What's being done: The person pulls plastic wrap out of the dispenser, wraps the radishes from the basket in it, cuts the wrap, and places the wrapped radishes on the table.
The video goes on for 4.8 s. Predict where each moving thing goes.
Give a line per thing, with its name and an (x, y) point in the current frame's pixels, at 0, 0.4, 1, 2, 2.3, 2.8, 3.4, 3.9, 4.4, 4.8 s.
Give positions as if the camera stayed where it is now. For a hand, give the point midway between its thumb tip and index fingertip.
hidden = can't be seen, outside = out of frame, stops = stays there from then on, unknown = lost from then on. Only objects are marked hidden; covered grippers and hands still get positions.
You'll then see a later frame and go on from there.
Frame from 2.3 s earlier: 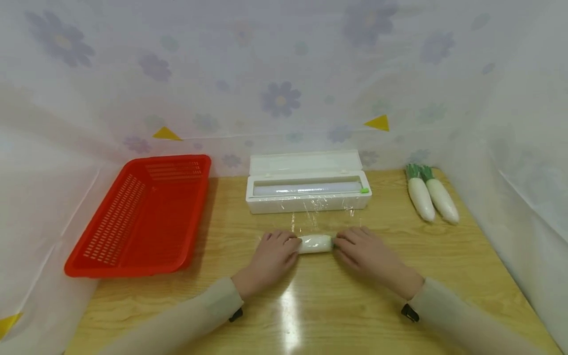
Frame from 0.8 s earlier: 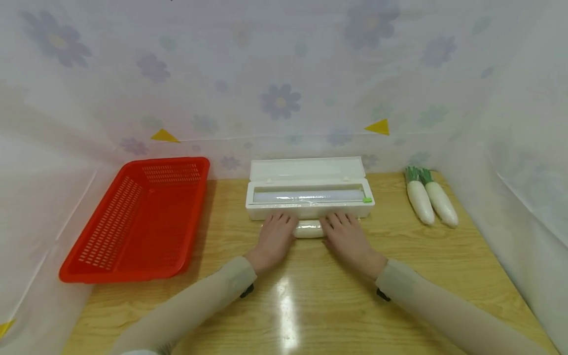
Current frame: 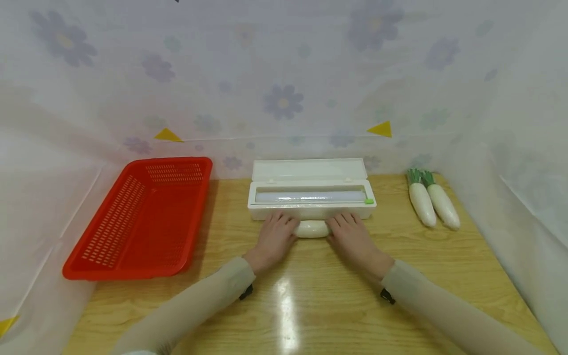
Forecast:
green slide cutter: (369, 201) (369, 201) (369, 201) (370, 200) (359, 200) (342, 201) (293, 201) (271, 202) (257, 202) (253, 201)
sheet of clear plastic wrap: (312, 219) (314, 219) (326, 221) (310, 220) stops
left hand: (301, 228) (301, 229) (327, 223) (376, 200) (371, 202) (346, 202) (298, 204) (275, 205) (260, 204) (255, 202)
right hand: (330, 230) (339, 222) (366, 200) (369, 201) (366, 200) stops

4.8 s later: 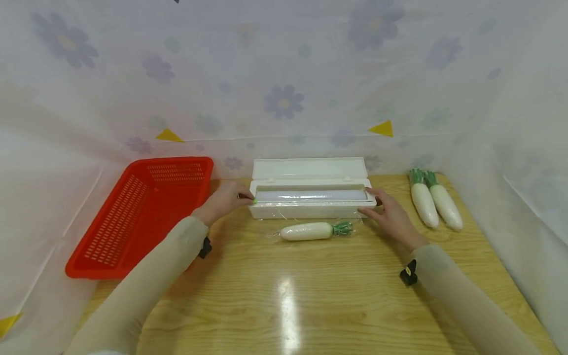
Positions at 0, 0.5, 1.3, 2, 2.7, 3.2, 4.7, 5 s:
white radish with green top: (315, 231) (315, 231) (312, 231) (306, 241) (309, 254) (306, 247) stops
sheet of clear plastic wrap: (314, 221) (314, 221) (310, 222) (305, 229) (306, 244) (304, 240) (308, 244) (306, 247)
left hand: (256, 202) (257, 199) (300, 235) (299, 235) (301, 255) (302, 246) (303, 243) (302, 249)
right hand: (366, 198) (370, 196) (329, 234) (326, 244) (324, 255) (320, 251) (323, 245) (325, 249)

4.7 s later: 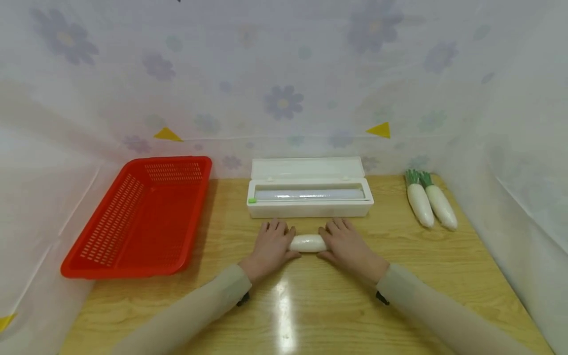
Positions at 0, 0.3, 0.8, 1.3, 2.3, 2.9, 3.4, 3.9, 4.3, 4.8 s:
left hand: (301, 243) (300, 248) (301, 252) (297, 243) (285, 247) (298, 247) (301, 244) (302, 246) (302, 245) (292, 246)
right hand: (321, 244) (323, 248) (324, 250) (323, 241) (326, 249) (326, 248) (326, 247) (326, 246) (330, 245) (353, 240)

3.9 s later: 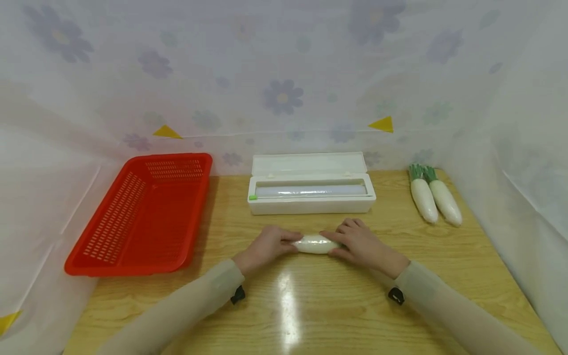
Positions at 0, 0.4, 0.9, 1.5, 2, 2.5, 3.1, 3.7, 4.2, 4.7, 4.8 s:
white radish with green top: (317, 244) (318, 244) (315, 242) (315, 240) (314, 239) (314, 237) (315, 236) (317, 246) (319, 251) (323, 258) (323, 258)
sheet of clear plastic wrap: (316, 244) (317, 244) (315, 242) (315, 240) (314, 239) (314, 237) (315, 236) (317, 246) (319, 251) (323, 258) (323, 258)
left hand: (304, 243) (304, 242) (294, 243) (293, 240) (293, 238) (293, 240) (297, 237) (300, 251) (306, 268) (320, 282) (322, 283)
right hand: (327, 243) (331, 242) (355, 237) (355, 234) (352, 231) (350, 230) (348, 232) (351, 236) (357, 235) (335, 254) (336, 252)

